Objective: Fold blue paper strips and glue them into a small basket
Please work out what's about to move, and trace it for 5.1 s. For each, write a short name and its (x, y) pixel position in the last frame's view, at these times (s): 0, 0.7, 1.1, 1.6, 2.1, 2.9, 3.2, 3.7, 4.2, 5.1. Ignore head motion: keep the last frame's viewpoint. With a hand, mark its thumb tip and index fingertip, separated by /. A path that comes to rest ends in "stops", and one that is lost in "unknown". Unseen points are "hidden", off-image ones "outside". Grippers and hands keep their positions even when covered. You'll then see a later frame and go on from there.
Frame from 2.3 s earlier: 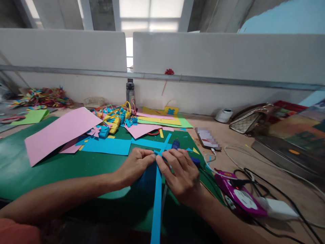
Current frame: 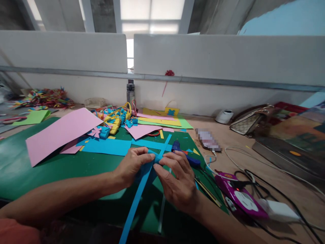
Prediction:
blue paper basket: (151, 168) (157, 170) (158, 167) (158, 167) (157, 160) (155, 146) (154, 144) (151, 145) stops
long blue paper strip: (136, 202) (147, 207) (149, 206) (149, 203) (156, 190) (159, 187) (163, 184) (169, 181) (165, 183) (165, 182)
left hand: (157, 155)/(146, 161) (162, 158)/(151, 169) (165, 155)/(155, 164) (161, 154)/(153, 163) (158, 142)/(157, 148) (150, 128)/(151, 134) (150, 126)/(151, 131) (159, 147)/(156, 151) (161, 149)/(156, 148) (159, 149)/(153, 145)
right hand: (163, 170)/(153, 168) (161, 158)/(161, 154) (161, 154)/(162, 146) (161, 153)/(166, 144) (164, 151)/(168, 145) (150, 164)/(152, 176) (152, 160)/(153, 169) (156, 158)/(157, 168) (154, 160)/(156, 172) (155, 161)/(158, 173)

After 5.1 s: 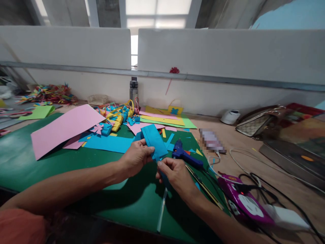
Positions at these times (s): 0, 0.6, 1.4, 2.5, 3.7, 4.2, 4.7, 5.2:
blue paper basket: (153, 142) (153, 141) (153, 142) (155, 145) (155, 147) (157, 148) (149, 152) (149, 156)
long blue paper strip: (166, 182) (166, 180) (166, 179) (160, 184) (156, 184) (165, 185) (172, 198) (173, 210)
left hand: (161, 148)/(155, 144) (161, 148)/(157, 146) (161, 149)/(156, 145) (161, 155)/(157, 149) (159, 153)/(156, 140) (148, 150)/(157, 147) (149, 170)/(153, 164) (147, 169)/(154, 163)
right hand: (156, 160)/(159, 172) (156, 159)/(159, 172) (157, 159)/(158, 170) (164, 162)/(156, 158) (164, 162)/(156, 156) (167, 163)/(159, 156) (158, 175)/(158, 163) (158, 180)/(157, 176)

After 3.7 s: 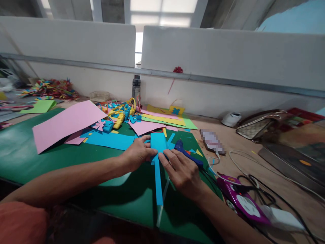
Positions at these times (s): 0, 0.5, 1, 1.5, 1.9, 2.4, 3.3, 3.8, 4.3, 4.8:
blue paper basket: (158, 146) (159, 147) (152, 150) (152, 154) (153, 155) (154, 155) (153, 156) (153, 155) (142, 146) (143, 128)
long blue paper strip: (158, 182) (166, 183) (174, 195) (175, 207) (176, 216) (174, 214) (171, 214) (171, 213) (160, 154) (150, 103)
left hand: (162, 152)/(159, 138) (150, 148)/(160, 146) (152, 167)/(156, 162) (150, 167)/(157, 161) (150, 170)/(157, 163) (150, 169)/(157, 163) (150, 171)/(156, 164) (149, 170)/(156, 164) (145, 138)/(148, 140) (146, 120)/(144, 123)
right hand: (166, 160)/(159, 154) (170, 162)/(162, 155) (160, 173)/(161, 162) (161, 178)/(159, 174) (161, 182)/(158, 178) (161, 185)/(158, 180) (160, 185)/(156, 182) (161, 185)/(157, 182) (178, 154)/(176, 148) (158, 131)/(159, 130)

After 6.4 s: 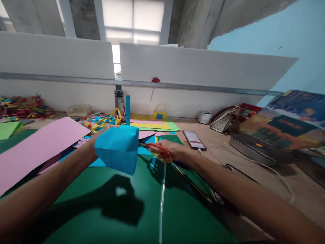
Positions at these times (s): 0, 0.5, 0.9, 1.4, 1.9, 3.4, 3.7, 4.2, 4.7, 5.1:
blue paper basket: hidden hidden hidden (118, 177) (119, 168) (122, 186) (122, 187) (122, 187) (132, 183) (128, 183)
long blue paper strip: hidden hidden hidden (139, 143) (136, 143) (146, 157) (146, 155) hidden hidden hidden
red and yellow scissors: (155, 148) (168, 158) (166, 168) (166, 178) (164, 176) (165, 188) (165, 188) (165, 186) (145, 167) (139, 160)
right hand: (148, 148)/(153, 154) (162, 164)/(161, 158) (161, 182)/(158, 162) (160, 189)/(161, 180) (159, 193)/(160, 181) (159, 200)/(170, 195) (157, 198)/(168, 197) (156, 197)/(164, 197) (148, 169)/(145, 163) (140, 161)/(138, 159)

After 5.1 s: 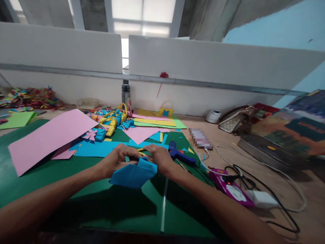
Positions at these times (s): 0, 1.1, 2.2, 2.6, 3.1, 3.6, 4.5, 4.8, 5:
blue paper basket: (134, 174) (144, 177) (143, 177) (143, 178) (145, 178) (146, 180) (152, 177) stops
left hand: (140, 160)/(140, 165) (151, 166)/(146, 172) (150, 166)/(145, 172) (148, 167)/(145, 173) (148, 168)/(147, 173) (149, 171)/(150, 175) (150, 174)/(148, 175) stops
right hand: (145, 155)/(143, 153) (158, 170)/(154, 173) (159, 172)/(152, 174) (155, 170)/(157, 179) (156, 171)/(152, 172) (157, 175)/(155, 178) (157, 177)/(153, 177) (157, 177)/(151, 175) (157, 176)/(154, 177)

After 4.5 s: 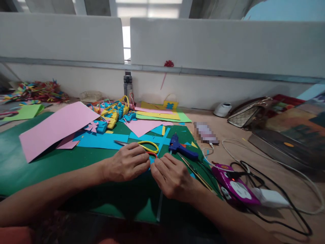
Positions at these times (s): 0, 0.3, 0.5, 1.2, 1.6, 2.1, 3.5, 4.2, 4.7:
blue paper basket: (150, 169) (149, 169) (149, 170) (146, 165) (150, 148) (146, 143) (139, 164) (142, 166) (145, 168)
left hand: (147, 166)/(146, 167) (147, 165)/(146, 166) (148, 167)/(146, 167) (146, 157)/(150, 156) (144, 142)/(141, 152) (146, 142)/(138, 151) (143, 156)/(148, 159) (146, 158)/(149, 160) (144, 158)/(150, 163)
right hand: (155, 169)/(151, 169) (155, 169)/(150, 167) (155, 168)/(152, 169) (159, 161)/(154, 159) (165, 158)/(160, 154) (159, 166)/(155, 161) (156, 160)/(151, 164) stops

